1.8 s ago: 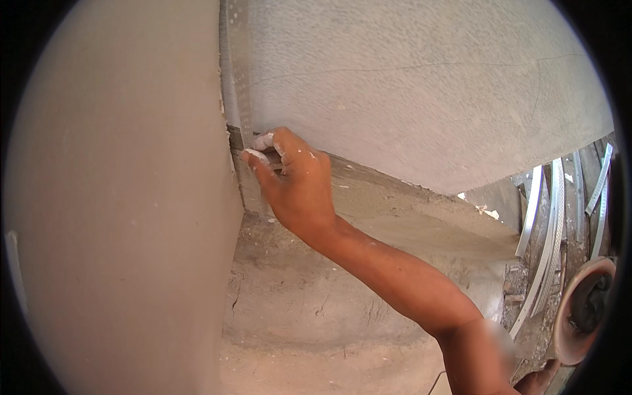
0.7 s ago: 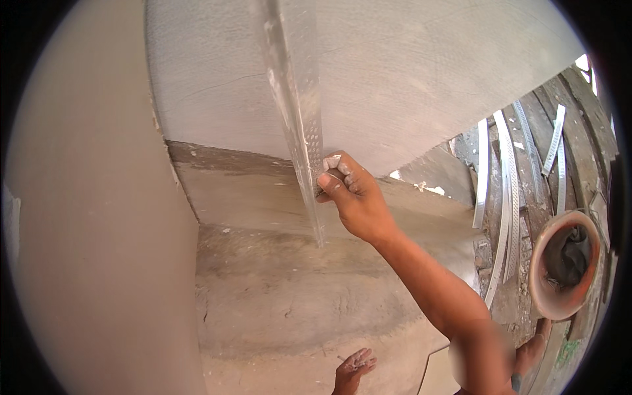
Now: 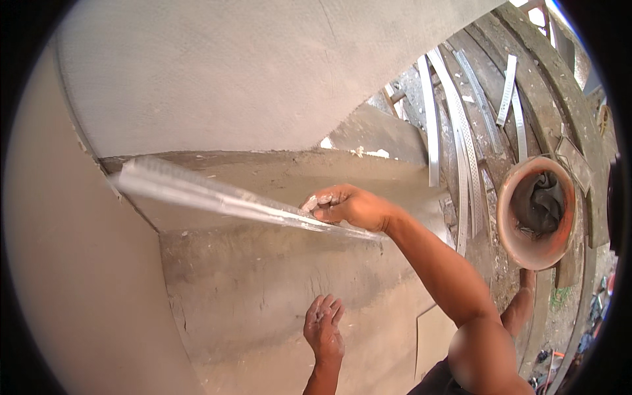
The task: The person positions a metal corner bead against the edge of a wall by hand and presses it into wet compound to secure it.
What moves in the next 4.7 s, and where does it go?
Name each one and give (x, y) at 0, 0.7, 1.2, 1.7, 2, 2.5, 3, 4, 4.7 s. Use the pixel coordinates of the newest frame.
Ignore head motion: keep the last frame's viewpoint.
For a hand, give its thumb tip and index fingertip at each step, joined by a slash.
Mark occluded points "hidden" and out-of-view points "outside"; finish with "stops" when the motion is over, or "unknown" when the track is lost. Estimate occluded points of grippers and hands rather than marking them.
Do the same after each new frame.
perforated metal corner bead: (291, 215) (356, 298) (433, 251) (413, 252) (375, 236) (279, 164) (92, 121) (77, 112) (78, 97)
left hand: (327, 309)/(319, 297) (348, 267)/(366, 265) (389, 262)/(390, 263) (370, 252)/(364, 250) (332, 244)/(327, 243) (292, 262)/(287, 250) (351, 364)/(343, 356) (356, 359)/(348, 352) (351, 347)/(343, 339)
right hand: (315, 215)/(302, 216) (353, 275)/(354, 280) (416, 265)/(411, 274) (441, 247)/(421, 225) (371, 256)/(372, 218) (256, 193)/(257, 154) (81, 137)/(105, 107) (84, 145)/(84, 111) (89, 157)/(78, 122)

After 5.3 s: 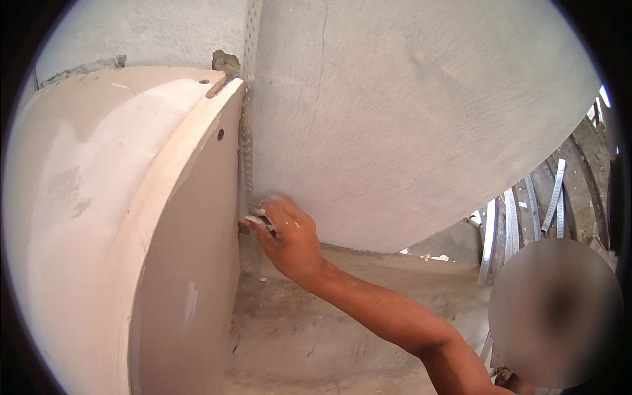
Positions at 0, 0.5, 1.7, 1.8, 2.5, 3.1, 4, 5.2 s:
perforated metal corner bead: (248, 178) (272, 193) (424, 283) (428, 286) (432, 287) (395, 316) (343, 338) (347, 344)
cigarette: hidden hidden hidden hidden hidden (359, 383) outside outside
left hand: outside/(370, 391) (375, 394)/(371, 387) (376, 360)/(371, 350) (378, 361)/(373, 350) (389, 372)/(384, 362) (388, 381)/(385, 372) outside outside
right hand: (252, 221)/(261, 210) (277, 232)/(287, 229) (443, 295)/(442, 280) (447, 295)/(444, 280) (427, 324)/(447, 293) (384, 344)/(405, 320) (339, 351)/(343, 353) (332, 354)/(335, 348)

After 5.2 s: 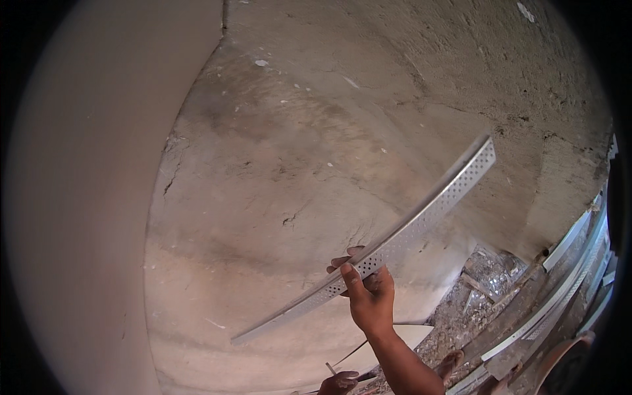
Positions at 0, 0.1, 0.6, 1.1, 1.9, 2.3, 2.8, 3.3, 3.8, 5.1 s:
perforated metal corner bead: (380, 257) (380, 258) (358, 257) (368, 266) (301, 258) (241, 221) (181, 169) (170, 149) stops
cigarette: (331, 369) (333, 369) (341, 375) (351, 371) (299, 292) (275, 249) hidden hidden hidden hidden
left hand: (359, 379)/(356, 370) (360, 379)/(358, 369) (363, 392)/(364, 383) (373, 389)/(376, 381) (310, 304)/(314, 287) (284, 249)/(287, 236) (289, 261)/(290, 244) (290, 265)/(294, 243) (289, 264)/(293, 242) (285, 262)/(292, 247)
right hand: (344, 267)/(351, 251) (350, 266)/(354, 250) (337, 267)/(331, 259) (348, 273)/(343, 263) (305, 246)/(302, 240) (241, 207)/(245, 207) (185, 153)/(198, 146) (168, 154)/(179, 141) (166, 156)/(176, 142) (168, 149)/(172, 143)

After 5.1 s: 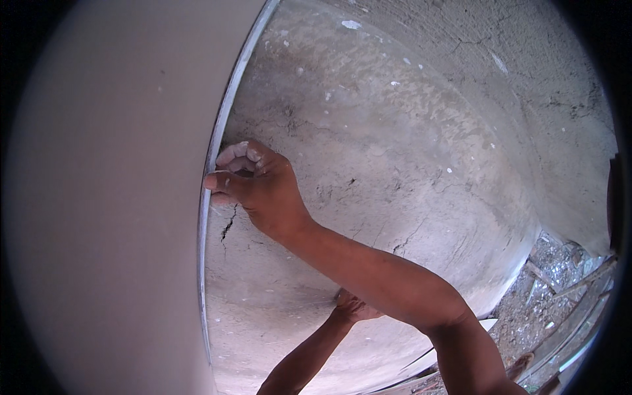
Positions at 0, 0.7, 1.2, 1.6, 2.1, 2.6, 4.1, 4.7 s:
perforated metal corner bead: (209, 173) (232, 175) (223, 182) (247, 184) (264, 199) (387, 273) hidden hidden
left hand: (387, 293)/(391, 270) (391, 292)/(395, 268) (390, 293)/(394, 270) (390, 292)/(394, 268) (388, 290)/(391, 266) (349, 271)/(369, 254) unknown
right hand: (213, 178)/(218, 165) (226, 190)/(237, 183) (220, 194)/(237, 170) (246, 202)/(256, 190) (257, 215)/(251, 204) (351, 310)/(349, 272) unknown

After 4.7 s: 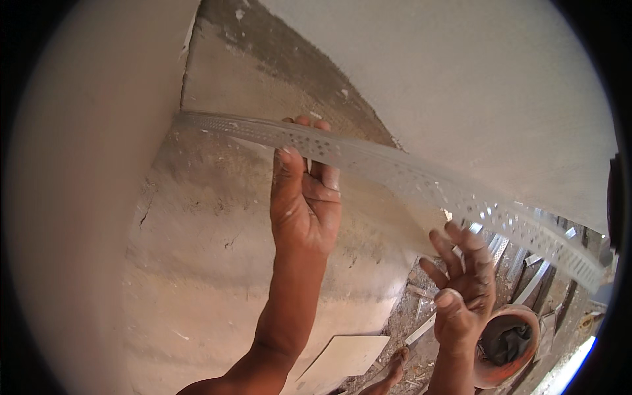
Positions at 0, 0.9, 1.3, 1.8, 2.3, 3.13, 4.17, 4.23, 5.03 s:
perforated metal corner bead: (341, 153) (201, 7) outside outside outside outside outside outside outside
left hand: (284, 152)/(290, 125) (166, 60)/(204, 41) (163, 64)/(200, 41) (171, 64)/(186, 47) (170, 58)/(186, 43) (185, 38)/(193, 40) (183, 40)/(184, 41) (180, 41)/(183, 40) (175, 43)/(179, 43)
right hand: (439, 295)/(467, 227) (425, 321)/(432, 311) (426, 331)/(432, 326) (431, 336)/(437, 332) (432, 334)/(438, 329) (427, 342)/(435, 335) (404, 358)/(416, 351) (403, 359)/(414, 352) (404, 360)/(408, 353)

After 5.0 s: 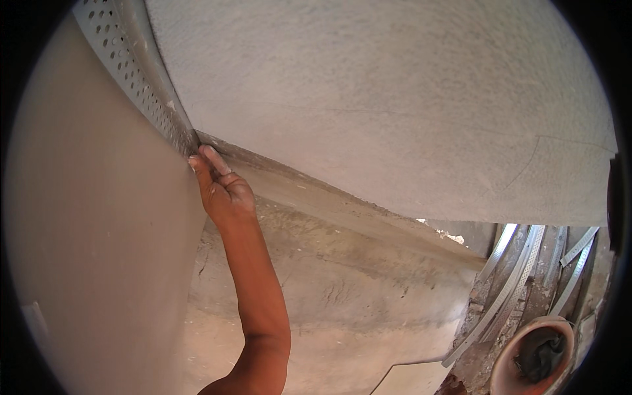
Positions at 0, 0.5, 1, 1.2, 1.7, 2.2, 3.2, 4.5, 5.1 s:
perforated metal corner bead: (168, 118) (178, 114) (204, 90) (211, 87) (219, 85) (250, 101) (270, 121) (359, 238) (338, 244)
left hand: (190, 159)/(195, 152) (188, 158)/(192, 150) (195, 160)/(207, 150) (198, 160)/(209, 150) (197, 162)/(206, 152) (223, 164)/(227, 156) (240, 171)/(242, 165) (337, 303)/(365, 277) (364, 371)/(372, 367)
right hand: (447, 383)/(452, 376) (442, 382)/(451, 374) (440, 378)/(449, 375) (442, 376)/(451, 375) (444, 375)/(451, 373) (453, 374)/(461, 373) (490, 302)/(496, 263) (322, 302)/(361, 278) (370, 280)/(379, 251)

